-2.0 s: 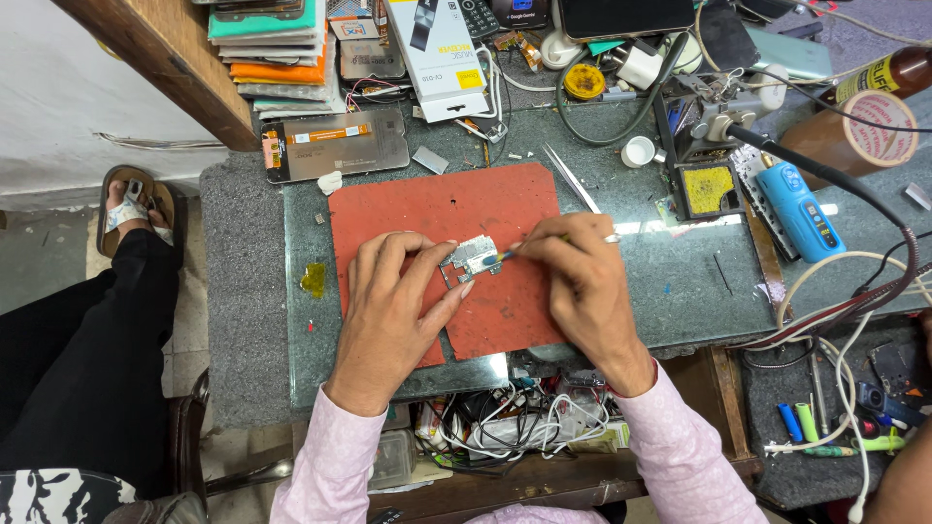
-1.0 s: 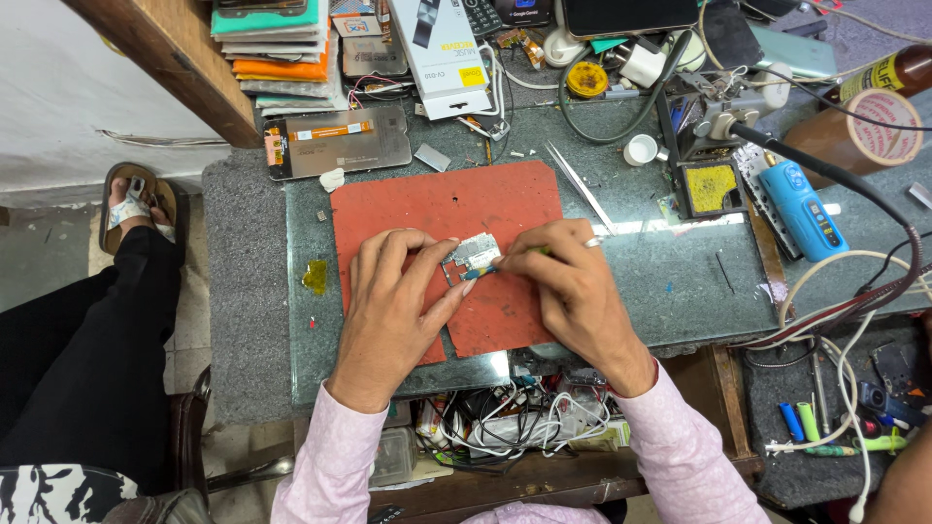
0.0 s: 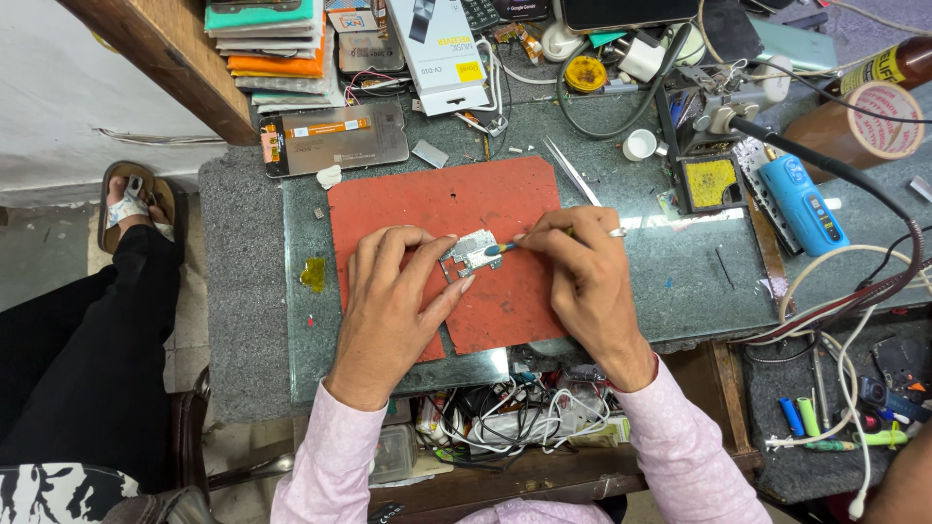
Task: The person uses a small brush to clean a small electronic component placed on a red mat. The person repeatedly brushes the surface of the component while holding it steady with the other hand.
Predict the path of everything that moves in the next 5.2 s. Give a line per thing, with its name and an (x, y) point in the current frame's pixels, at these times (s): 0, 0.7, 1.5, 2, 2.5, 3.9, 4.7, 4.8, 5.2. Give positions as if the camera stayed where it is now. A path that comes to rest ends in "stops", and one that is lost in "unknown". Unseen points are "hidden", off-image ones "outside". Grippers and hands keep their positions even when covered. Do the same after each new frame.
small brush with green handle and blue head: (548, 240) (537, 246) (528, 249) (534, 244) (542, 237) (546, 235) (544, 237) (542, 237) (533, 245)

